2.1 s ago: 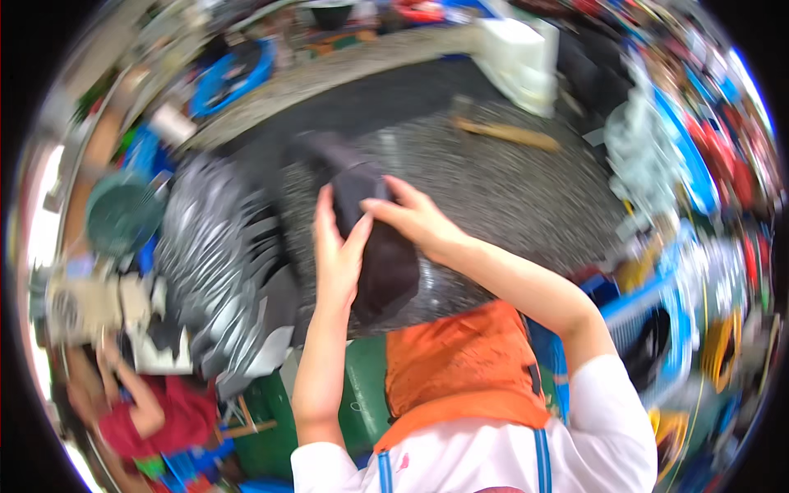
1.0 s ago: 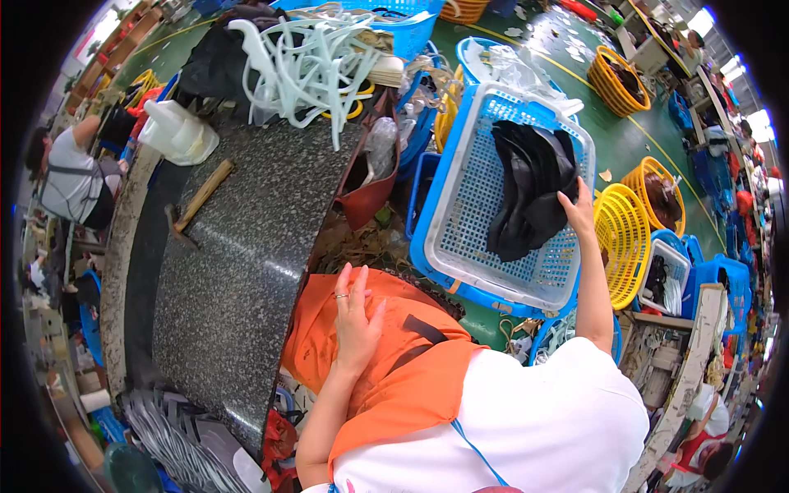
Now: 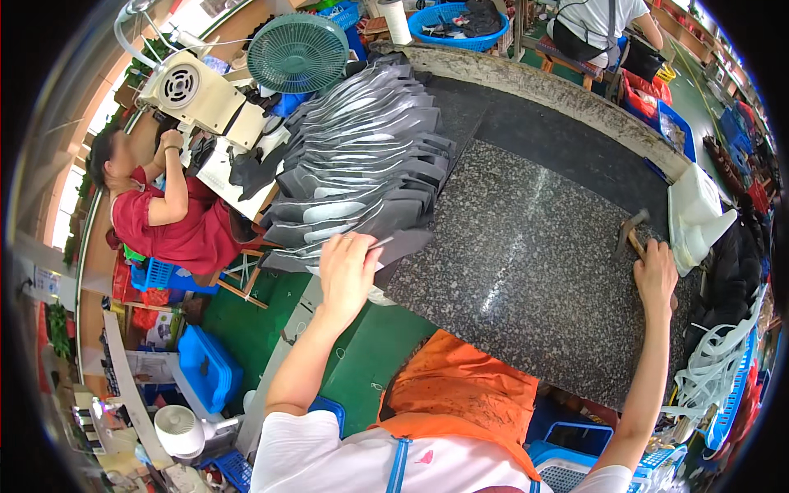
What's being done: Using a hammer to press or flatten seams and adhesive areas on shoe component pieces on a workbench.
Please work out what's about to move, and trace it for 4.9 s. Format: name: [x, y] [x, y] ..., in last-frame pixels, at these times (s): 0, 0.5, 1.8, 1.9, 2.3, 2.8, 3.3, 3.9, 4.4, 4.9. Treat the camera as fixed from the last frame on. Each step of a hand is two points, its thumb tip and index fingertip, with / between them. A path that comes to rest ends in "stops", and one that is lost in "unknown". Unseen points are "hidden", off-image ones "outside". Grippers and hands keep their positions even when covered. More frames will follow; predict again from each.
wooden-handled hammer: [641, 250] [487, 268] [644, 366] [648, 360] [634, 361] [643, 354] [632, 360] [628, 377] [627, 377] [645, 365]
gray shoe piece with white patch: [351, 250] [434, 271] [521, 364] [521, 364] [521, 365] [548, 359] [542, 366] [552, 369] stops
left hand: [379, 255]/[373, 236] [454, 284]/[451, 275] [565, 355]/[577, 347] [558, 357]/[571, 351] [548, 358]/[560, 353] [577, 344]/[579, 343] [554, 343]/[567, 340] [559, 343]/[574, 336] [575, 346]/[580, 337] [557, 355]/[566, 349]
right hand: [642, 263]/[648, 246] [493, 278]/[498, 266] [602, 401]/[611, 392] [605, 396]/[620, 394] [595, 393]/[611, 391] [607, 385]/[619, 386] [597, 393]/[610, 383] [598, 415]/[612, 400] [592, 408]/[609, 404] [610, 399]/[621, 394]

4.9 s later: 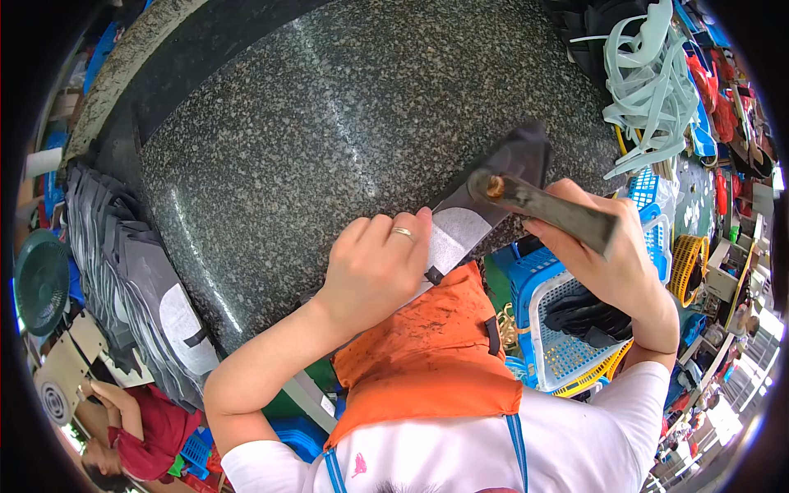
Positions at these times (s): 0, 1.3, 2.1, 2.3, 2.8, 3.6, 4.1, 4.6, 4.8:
wooden-handled hammer: [540, 207] [464, 238] [366, 271] [349, 277] [325, 282] [463, 127] [300, 221] [209, 238] [212, 208]
gray shoe piece with white patch: [432, 246] [402, 259] [372, 274] [364, 272] [367, 270] [249, 4] outside stops
gray shoe piece with white patch: [181, 323] [181, 323] [181, 323] [181, 323] [181, 323] [181, 323] [188, 313] [214, 299] [221, 283]
left hand: [415, 233]/[418, 219] [357, 255]/[360, 236] [303, 293]/[304, 279] [297, 296]/[293, 284] [290, 303]/[281, 296] [269, 68]/[243, 31] [171, 283]/[153, 281] [182, 244]/[186, 246] [190, 236]/[194, 238]
right hand: [536, 230]/[548, 215] [455, 244]/[477, 229] [375, 276]/[396, 257] [359, 279]/[381, 260] [330, 290]/[354, 264] [445, 172]/[443, 151] [293, 245]/[298, 221] [216, 221]/[204, 209] [221, 211]/[213, 191]

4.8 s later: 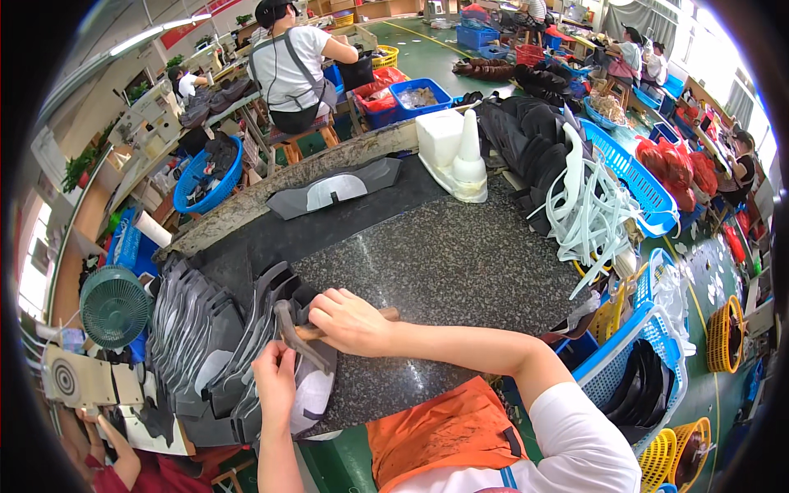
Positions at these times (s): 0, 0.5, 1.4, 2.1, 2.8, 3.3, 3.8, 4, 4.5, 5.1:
wooden-handled hammer: [314, 333] [371, 358] [488, 335] [460, 361] [486, 340] [483, 345] [469, 357] [455, 363] [415, 401] [445, 371]
gray shoe piece with white patch: [311, 380] [329, 414] [402, 383] [418, 393] [439, 370] [436, 372] [430, 380] [427, 383] [422, 387] [453, 359]
small stack of gray shoe pieces: [261, 345] [245, 350] [254, 348] stops
left hand: [286, 350]/[288, 353] [249, 324]/[238, 311] [440, 359]/[447, 348] [417, 375]/[414, 370] [433, 357]/[437, 346] [422, 358]/[423, 348] [404, 385]/[410, 366] [397, 391]/[399, 379] [382, 409]/[381, 403] [403, 393]/[400, 381]
right hand: [318, 337]/[319, 321] [376, 372]/[375, 356] [493, 341]/[506, 327] [469, 359]/[482, 346] [495, 344]/[502, 329] [493, 346]/[499, 332] [466, 362]/[479, 349] [451, 371]/[465, 356] [426, 394]/[435, 383] [457, 372]/[425, 366]

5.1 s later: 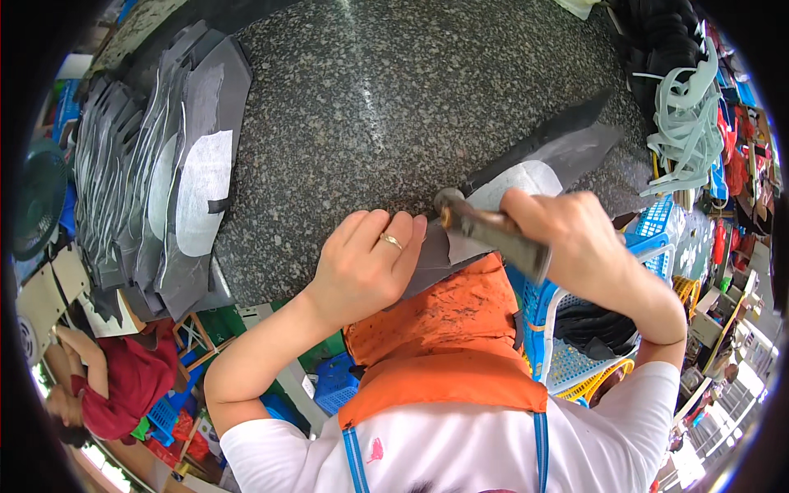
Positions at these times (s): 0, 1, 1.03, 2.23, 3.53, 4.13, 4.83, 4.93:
wooden-handled hammer: [491, 230] [417, 260] [422, 244] [507, 205] [548, 210] [574, 186] [581, 197] [568, 202]
gray shoe piece with white patch: [499, 210] [496, 200] [495, 196] outside stops
gray shoe piece with white patch: [203, 189] [203, 189] [203, 189] [380, 291] [432, 231] [495, 214] [518, 209] [515, 204]
left hand: [408, 240]/[410, 224] [367, 271]/[364, 258] [374, 274]/[367, 251] [379, 249]/[362, 238] [461, 207]/[474, 201] [498, 179]/[490, 169] [483, 201]/[490, 191] [485, 188]/[497, 176]
right hand: [505, 236]/[464, 214] [459, 257]/[428, 233] [462, 249]/[436, 225] [483, 239]/[499, 212] [550, 216]/[574, 209] [577, 205]/[593, 194] [575, 216]/[589, 203] [571, 207]/[585, 199]

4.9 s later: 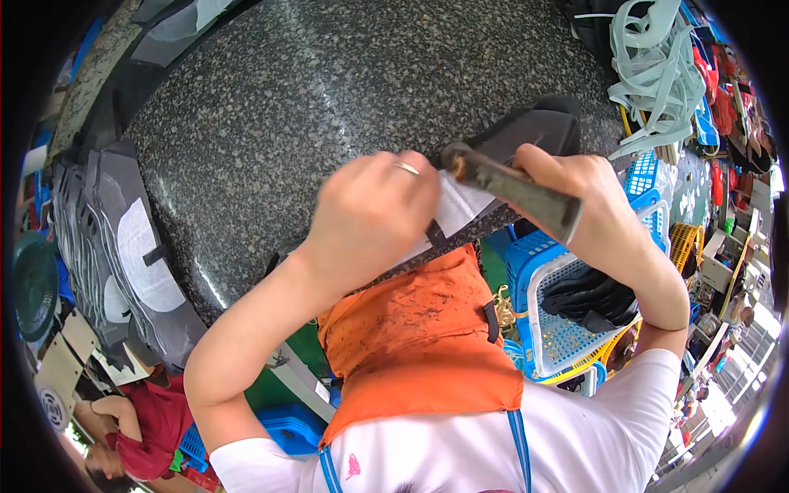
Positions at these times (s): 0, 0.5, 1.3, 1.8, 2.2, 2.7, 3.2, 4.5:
wooden-handled hammer: [512, 187] [493, 205] [384, 282] [341, 288] [316, 299] [434, 150] [450, 141] [304, 28]
gray shoe piece with white patch: [432, 212] [411, 233] [373, 252] [361, 258] [375, 246] [348, 219] outside outside
small stack of gray shoe pieces: [144, 253] [144, 253] [144, 253] [144, 253] [144, 253] [144, 253] [146, 276] [240, 124]
left hand: [410, 192]/[419, 177] [366, 213]/[382, 195] [319, 269]/[314, 265] [286, 294]/[278, 285] [281, 300]/[269, 299] [376, 232]/[351, 168] [162, 219]/[115, 213] [298, 255]/[282, 229]
right hand: [517, 193]/[533, 180] [486, 212]/[516, 196] [399, 268]/[413, 249] [349, 284]/[331, 276] [344, 283]/[342, 268] [392, 182]/[399, 155] [420, 169]/[427, 161] [323, 41]/[331, 20]

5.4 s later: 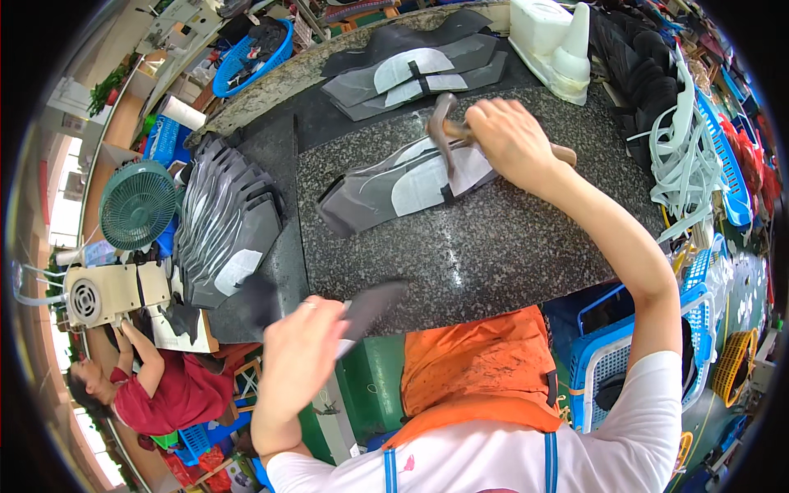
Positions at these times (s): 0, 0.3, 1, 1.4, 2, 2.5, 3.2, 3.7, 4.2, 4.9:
wooden-handled hammer: [459, 133] [512, 227] [544, 268] [537, 278] [579, 247] [577, 254] [531, 288] [481, 320] [516, 296] [482, 306]
gray shoe piece with white patch: [323, 323] [436, 321] [450, 304] [460, 311] [495, 290] [515, 281] [501, 291] [507, 292] [531, 272] [524, 270]
left hand: [360, 330]/[355, 318] [479, 289]/[476, 286] [475, 276]/[488, 261] [471, 294]/[471, 284] [495, 271]/[499, 258] [495, 271]/[501, 262] [464, 292]/[466, 282] [440, 315]/[435, 311] [454, 302]/[459, 287] [428, 316]/[427, 306]
right hand: [476, 135]/[477, 129] [520, 231]/[532, 217] [552, 277]/[564, 263] [541, 282]/[552, 271] [572, 256]/[581, 248] [570, 266]/[579, 256] [528, 287]/[543, 277] [499, 312]/[510, 299] [522, 293]/[516, 272] [478, 314]/[496, 301]

